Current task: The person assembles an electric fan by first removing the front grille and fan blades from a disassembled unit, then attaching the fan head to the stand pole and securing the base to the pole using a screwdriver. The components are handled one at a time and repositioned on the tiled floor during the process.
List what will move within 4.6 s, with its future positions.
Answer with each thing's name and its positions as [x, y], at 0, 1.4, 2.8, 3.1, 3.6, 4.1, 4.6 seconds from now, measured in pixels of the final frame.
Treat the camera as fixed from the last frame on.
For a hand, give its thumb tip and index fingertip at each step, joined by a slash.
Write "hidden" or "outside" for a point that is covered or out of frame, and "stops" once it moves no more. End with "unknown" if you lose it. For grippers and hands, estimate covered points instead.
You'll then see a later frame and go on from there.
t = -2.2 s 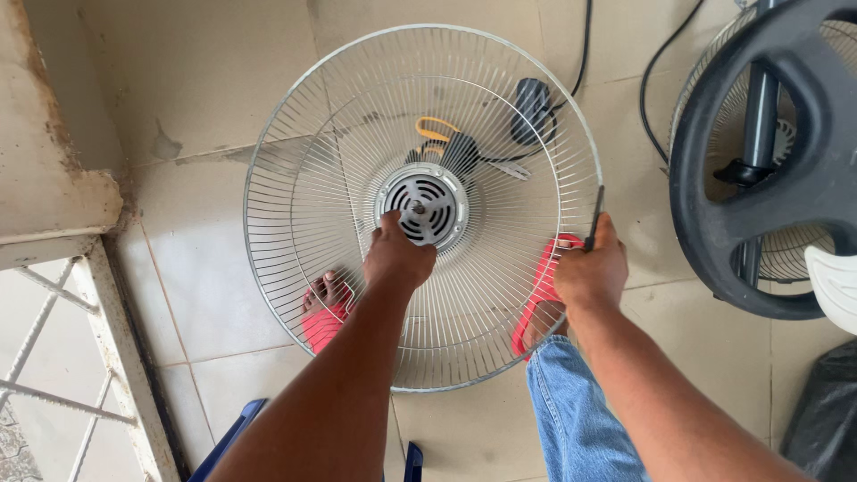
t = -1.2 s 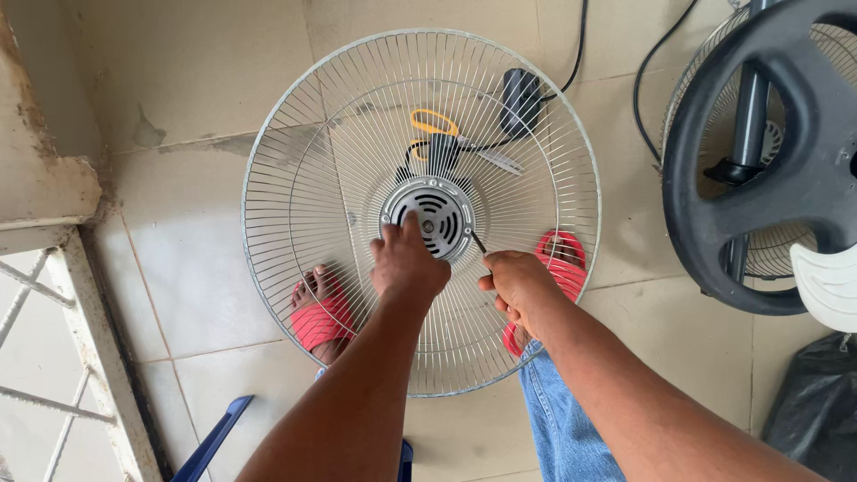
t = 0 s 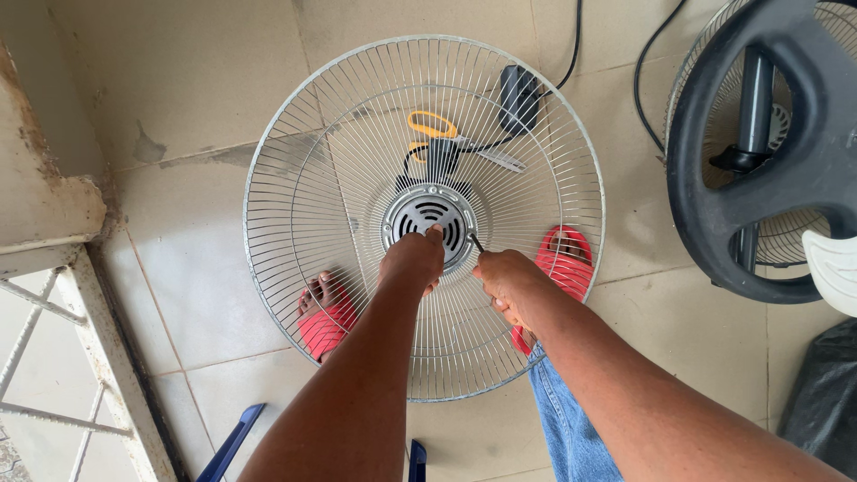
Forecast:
fan head with motor and rear wire grille: [427, 221] [428, 223] [435, 219] [435, 217] [438, 219] [441, 214] [444, 209]
thin black screwdriver: [482, 250] [482, 251] [495, 253] [497, 254] [498, 262] [500, 266] [493, 280]
left hand: [436, 223]/[434, 275] [437, 229]/[430, 253] [436, 244]/[426, 229] [442, 242]/[431, 224] [444, 245]/[433, 228] [447, 244]/[435, 226] [451, 223]/[439, 227]
right hand: [486, 265]/[476, 276] [480, 259]/[485, 277] [504, 263]/[495, 265] [493, 270]/[490, 263] [493, 274]/[490, 267] [488, 273]/[486, 266] [492, 254]/[482, 245]

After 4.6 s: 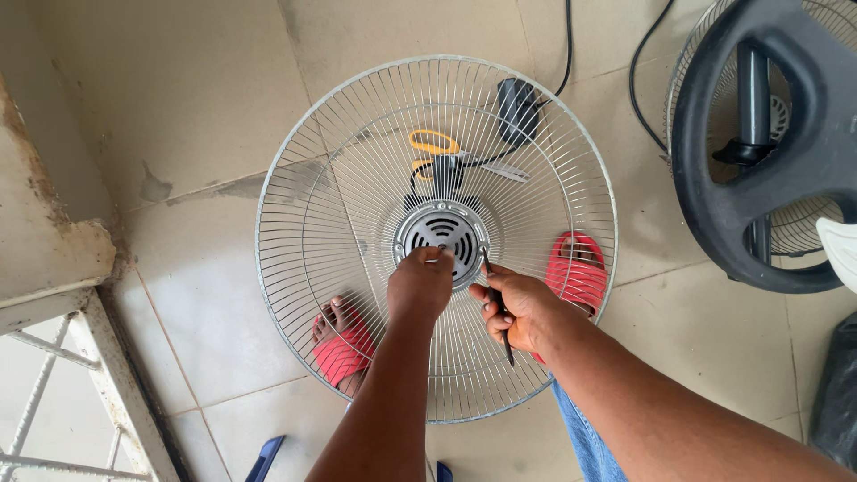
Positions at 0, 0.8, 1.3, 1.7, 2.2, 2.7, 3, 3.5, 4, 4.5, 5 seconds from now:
fan head with motor and rear wire grille: [439, 241] [434, 246] [436, 239] [437, 245] [443, 250] [439, 262] [439, 262] [439, 262] [425, 264] [400, 255] [364, 219]
thin black screwdriver: [498, 305] [493, 278] [482, 318] [496, 269] [495, 319] [519, 295] [530, 296] [517, 291] [609, 234] [593, 241] [516, 242]
left hand: [448, 255]/[437, 258] [441, 250]/[450, 278] [447, 245]/[456, 274] [450, 251]/[456, 275] [452, 255]/[455, 292] [498, 279]/[507, 294] [522, 264]/[511, 325] [526, 300]/[520, 315] [479, 335]/[467, 342] [445, 280]/[439, 285] [456, 366]/[437, 314]
right hand: [494, 278]/[483, 270] [497, 296]/[473, 270] [487, 265]/[473, 292] [497, 271]/[509, 303] [483, 277]/[489, 288] [504, 251]/[496, 274] [493, 266]/[489, 278] [485, 264]/[483, 270] [557, 269]/[609, 247] [560, 262]/[571, 268] [482, 254]/[503, 271]

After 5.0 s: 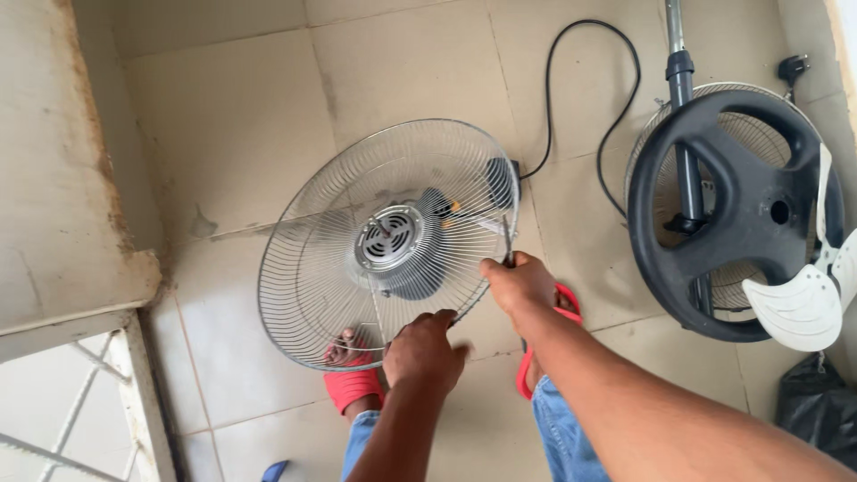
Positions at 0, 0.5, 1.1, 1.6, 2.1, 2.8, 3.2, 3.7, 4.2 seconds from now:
fan head with motor and rear wire grille: [392, 242] [288, 158] [256, 106] stops
thin black screwdriver: [509, 257] [368, 218] [350, 260] [455, 290] [564, 308] [677, 323] [679, 314] [664, 296] [729, 321]
left hand: [468, 346]/[452, 309] [281, 234]/[282, 229] [282, 279]/[270, 287] [387, 274]/[361, 292] [524, 273]/[487, 293] [665, 282]/[646, 277] [647, 255]/[632, 253] [637, 233]/[612, 236] [696, 287]/[670, 287]
right hand: [485, 265]/[500, 280] [335, 196]/[351, 202] [326, 239]/[326, 233] [437, 264]/[432, 258] [557, 281]/[548, 271] [682, 277]/[664, 269] [681, 269]/[661, 262] [662, 251]/[649, 243] [722, 303]/[711, 297]

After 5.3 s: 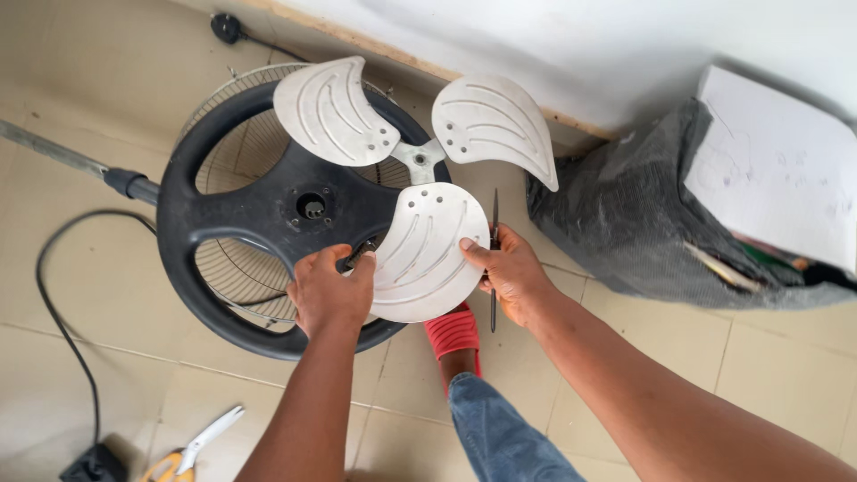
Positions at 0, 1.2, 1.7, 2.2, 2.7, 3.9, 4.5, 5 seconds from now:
thin black screwdriver: [494, 260] [827, 291] [836, 345] [683, 250] [443, 324] outside outside outside
white three-blade fan propeller: [420, 161] outside outside [577, 387] stops
round black fan base: [308, 210] [308, 210] [308, 210] [308, 210] [308, 210] [220, 462] outside outside
left hand: [367, 259]/[344, 252] [760, 206]/[720, 225] [720, 207]/[685, 220] [545, 233]/[537, 240] [358, 350]/[365, 340] outside outside outside
right hand: [461, 241]/[468, 239] [848, 241]/[839, 245] outside/[833, 297] [670, 211]/[660, 218] [416, 287]/[413, 301] outside outside outside

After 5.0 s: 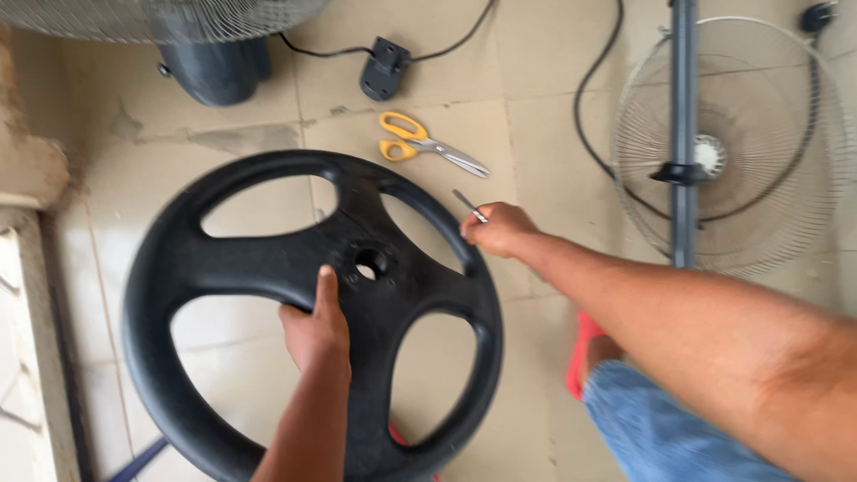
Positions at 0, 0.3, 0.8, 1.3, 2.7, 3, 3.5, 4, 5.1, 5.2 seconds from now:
thin black screwdriver: [477, 213] [496, 147] [525, 136] [533, 233] [609, 241] [472, 289] [625, 259] [742, 198] outside outside
round black fan base: [335, 288] [358, 262] [400, 223] [424, 217] [470, 207] stops
grey telescopic stand pole: [684, 120] [684, 120] [684, 120] [684, 120] [684, 120] [684, 120] [684, 120] [693, 93] [785, 42] [808, 5]
yellow-handled scissors: [428, 145] [428, 145] [494, 113] [571, 52] stops
left hand: [329, 268]/[307, 299] [329, 253]/[320, 281] [378, 225]/[358, 236] [400, 234]/[374, 238] [470, 234]/[457, 218] [373, 277]/[371, 249] [483, 285]/[474, 259] [729, 195]/[712, 188] [778, 132]/[740, 136] [847, 105]/[759, 122]
right hand: [467, 234]/[466, 232] [496, 159]/[492, 147] [516, 148]/[525, 149] [517, 214]/[520, 208] [573, 218]/[556, 230] [438, 278]/[431, 273] [596, 246]/[591, 247] [709, 214]/[733, 206] [846, 173]/[826, 199] outside

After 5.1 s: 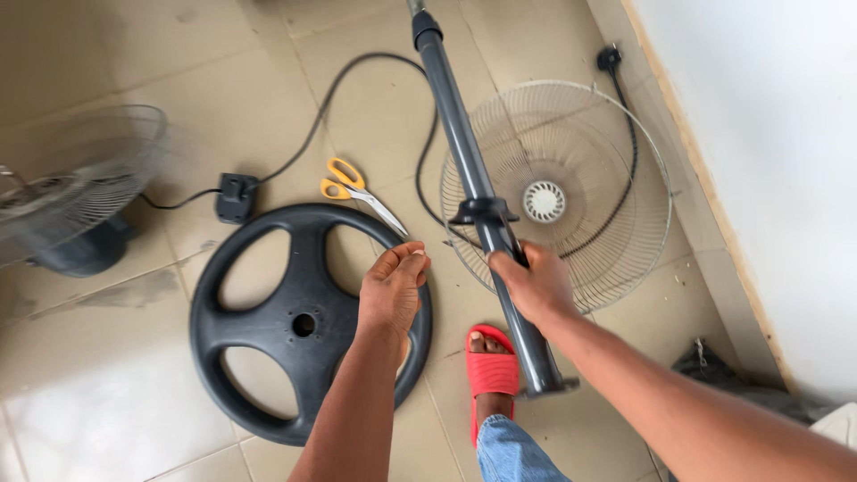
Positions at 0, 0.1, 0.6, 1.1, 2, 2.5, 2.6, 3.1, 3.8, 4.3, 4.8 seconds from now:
thin black screwdriver: [516, 248] [501, 265] [372, 410] hidden hidden hidden hidden hidden hidden hidden hidden
grey telescopic stand pole: [467, 161] [433, 164] outside outside [317, 388] outside outside outside outside outside outside
left hand: [421, 254]/[424, 250] [414, 248]/[410, 249] [198, 299]/[191, 317] [318, 345]/[326, 360] [320, 395]/[327, 379] [42, 312]/[144, 291] outside/[78, 304] [13, 291]/[67, 333] [156, 247]/[185, 288] [260, 298]/[255, 323] [290, 294]/[285, 320]
right hand: [492, 258]/[500, 273] [481, 284]/[485, 300] [347, 469]/outside outside [327, 331]/[321, 353] outside outside outside outside outside outside

